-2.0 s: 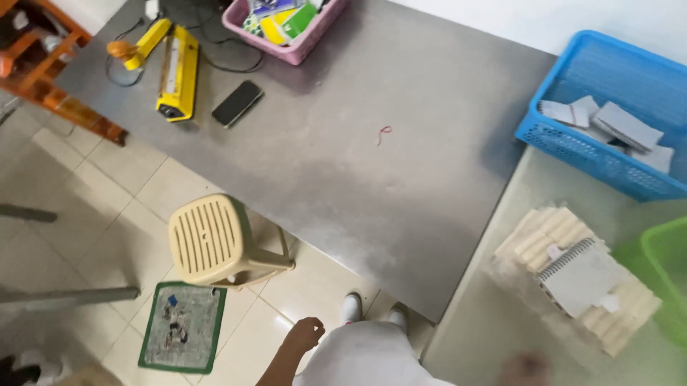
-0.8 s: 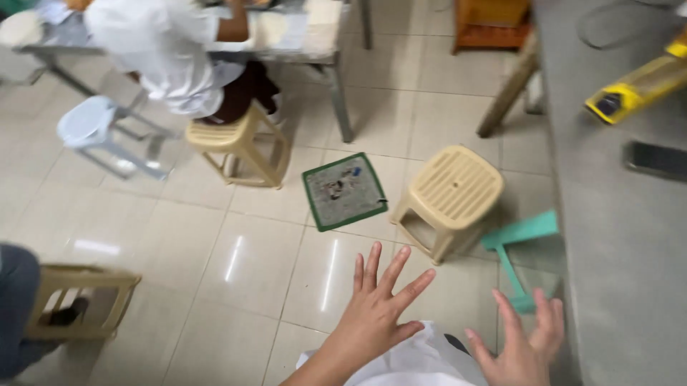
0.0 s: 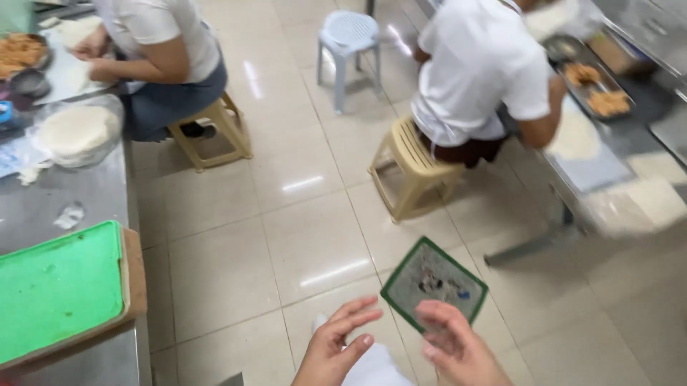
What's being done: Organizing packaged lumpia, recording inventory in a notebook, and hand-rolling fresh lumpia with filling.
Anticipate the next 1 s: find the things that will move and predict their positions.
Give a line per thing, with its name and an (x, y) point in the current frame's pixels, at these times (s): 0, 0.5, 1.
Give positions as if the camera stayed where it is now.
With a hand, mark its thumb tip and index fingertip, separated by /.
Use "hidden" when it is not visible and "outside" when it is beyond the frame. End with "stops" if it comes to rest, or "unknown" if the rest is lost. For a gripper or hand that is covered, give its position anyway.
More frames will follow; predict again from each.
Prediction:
left hand: (372, 333)/(379, 306) (286, 128)/(277, 129) outside
right hand: (428, 337)/(416, 314) (341, 150)/(351, 140) (348, 1)/(349, 2)

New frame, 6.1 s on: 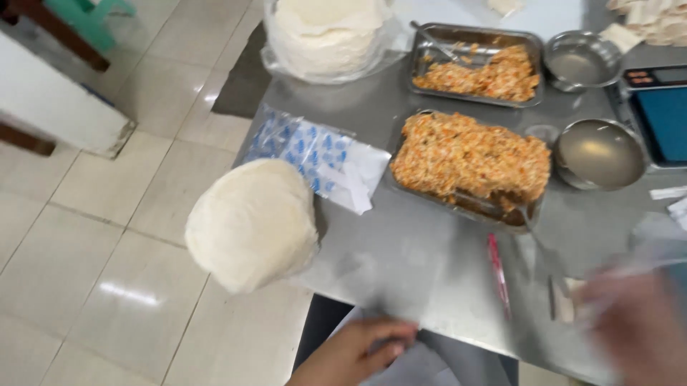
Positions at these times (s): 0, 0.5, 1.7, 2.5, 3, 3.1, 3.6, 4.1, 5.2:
white paper label strips: hidden (386, 368) (363, 160) (346, 185) stops
red pen: (498, 272) (498, 272) (498, 272) (490, 268) (500, 297) (515, 317) (609, 232) (626, 231) (626, 231)
thin lumpia wrapper: hidden hidden hidden (246, 227) (253, 225) (253, 230) (410, 271) (400, 273) (420, 273)
left hand: (401, 347)/(415, 331) (406, 307)/(417, 276) (324, 213)/(335, 183) (311, 238)/(293, 203) (273, 233)/(274, 208) (241, 245)/(243, 214) (364, 257)/(365, 237) (409, 331)/(413, 309) (422, 300)/(428, 292)

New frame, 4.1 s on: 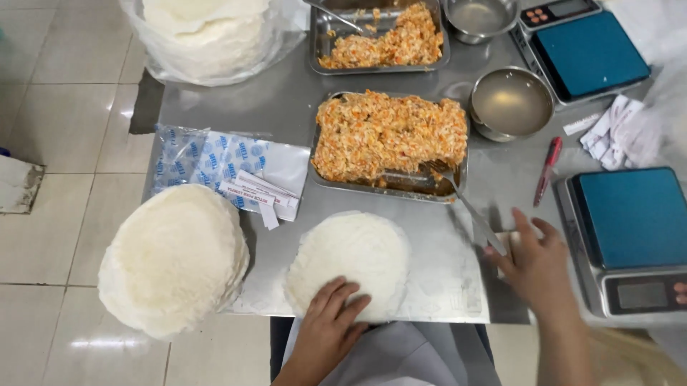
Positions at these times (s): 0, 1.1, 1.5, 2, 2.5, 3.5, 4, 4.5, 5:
metal fork: (472, 210) (472, 210) (472, 210) (472, 210) (472, 210) (472, 210) (472, 210) (472, 210) (466, 196)
thin lumpia wrapper: (350, 264) (369, 259) (371, 259) (373, 266) (373, 267) (399, 283) (405, 277) (380, 265) (397, 253)
thin lumpia wrapper: hidden hidden hidden hidden hidden (379, 265) (384, 275) (179, 275) (173, 259)
left hand: (366, 323)/(366, 300) (372, 289)/(378, 279) (407, 321)/(400, 296) (399, 310)/(402, 310) (404, 299)/(408, 301) (369, 292)/(369, 284) (386, 259)/(377, 262) (116, 277)/(100, 301) (392, 280)/(396, 260)
right hand: (497, 257)/(513, 213) (416, 292)/(407, 279) (415, 304)/(413, 279) (413, 303)/(414, 275) (415, 292)/(416, 269) (421, 293)/(422, 289) (424, 256)/(428, 253) (423, 242)/(438, 241) (480, 219)/(478, 195)

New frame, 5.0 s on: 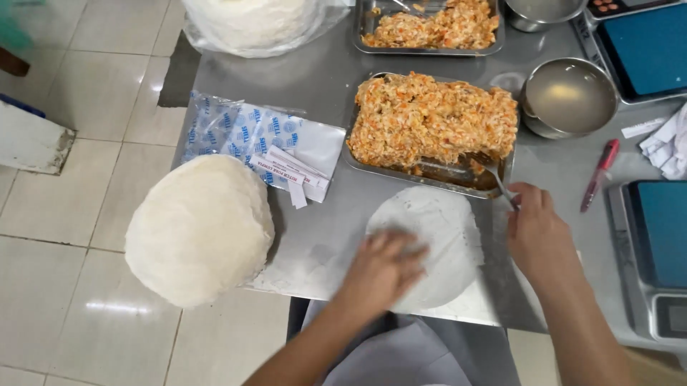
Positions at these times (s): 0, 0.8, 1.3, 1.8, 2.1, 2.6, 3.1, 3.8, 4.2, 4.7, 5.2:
metal fork: (507, 194) (451, 167) (469, 176) (461, 216) (434, 250) (470, 233) (513, 214) stops
thin lumpia wrapper: (426, 247) (402, 232) (402, 232) (402, 232) (402, 228) (399, 247) (396, 234) (396, 240) (418, 245) (401, 241) (403, 269)
left hand: (417, 274)/(424, 254) (372, 201)/(371, 184) (363, 172)/(352, 166) (356, 217)/(352, 204) (382, 291)/(384, 276) (395, 269)/(395, 264) (392, 262)/(388, 255) (351, 257)/(360, 246) (397, 272)/(420, 267) (398, 276)/(408, 263) (395, 300)/(405, 295)
right hand: (519, 220)/(519, 195) (477, 204)/(445, 176) (527, 197)/(496, 171) (501, 247)/(466, 218) (470, 282)/(442, 255) (557, 210)/(520, 173) (402, 271)/(393, 255) (380, 269)/(373, 251) (446, 277)/(447, 273) (486, 219)/(489, 184) (435, 310)/(415, 246)

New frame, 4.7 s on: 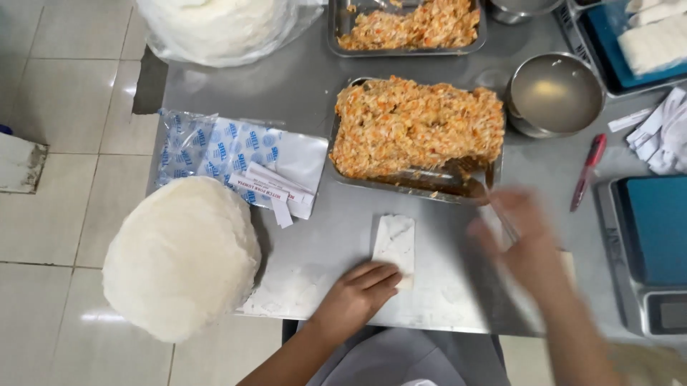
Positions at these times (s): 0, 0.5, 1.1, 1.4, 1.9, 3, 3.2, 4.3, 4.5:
thin lumpia wrapper: (394, 252) (398, 282) (397, 283) (397, 275) (400, 266) (521, 271) stops
thin lumpia wrapper: (180, 257) (180, 257) (180, 257) (180, 257) (180, 257) (309, 266) (402, 255) stops
thin lumpia wrapper: hidden hidden hidden hidden hidden (309, 267) (402, 254) stops
left hand: (393, 288)/(402, 276) (391, 314)/(401, 309) (398, 314)/(393, 299) (396, 300)/(385, 282) (387, 269)/(388, 256) (256, 273)/(266, 261) (328, 270)/(317, 250) (440, 302)/(432, 289) (437, 298)/(434, 303)
right hand: (479, 226)/(479, 191) (432, 319)/(408, 258) (406, 312)/(402, 300) (403, 296)/(398, 279) (415, 275)/(411, 258) (473, 314)/(455, 291) (481, 288)/(437, 272) (455, 290)/(454, 267) (464, 283)/(464, 261)

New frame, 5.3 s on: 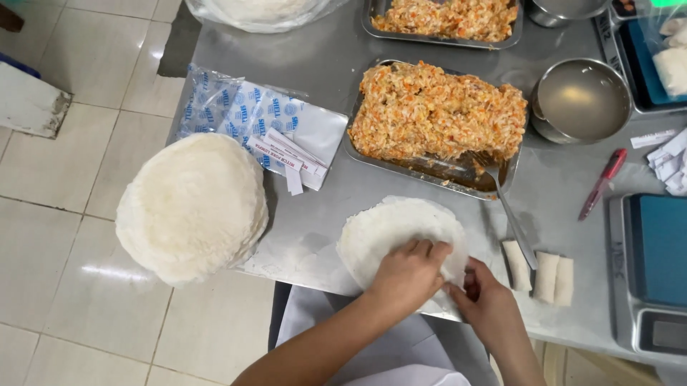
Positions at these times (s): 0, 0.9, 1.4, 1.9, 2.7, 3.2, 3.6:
metal fork: (511, 217) (511, 217) (511, 217) (511, 217) (509, 191) (483, 184) (484, 177)
thin lumpia wrapper: (400, 247) (378, 262) (395, 275) (251, 245) (190, 208) stops
thin lumpia wrapper: (403, 249) (389, 270) (419, 282) (392, 262) (414, 246) (387, 235) (387, 235)
left hand: (435, 280)/(443, 256) (407, 259)/(416, 245) (401, 246)/(399, 237) (169, 218)/(175, 224) (403, 237)/(413, 219) (376, 175)/(373, 173) (361, 160)/(350, 159)
right hand: (451, 287)/(460, 277) (436, 275)/(435, 243) (443, 258)/(440, 247) (449, 234)/(447, 224) (520, 228)/(515, 191) (516, 219)/(496, 187) (524, 212)/(503, 183)

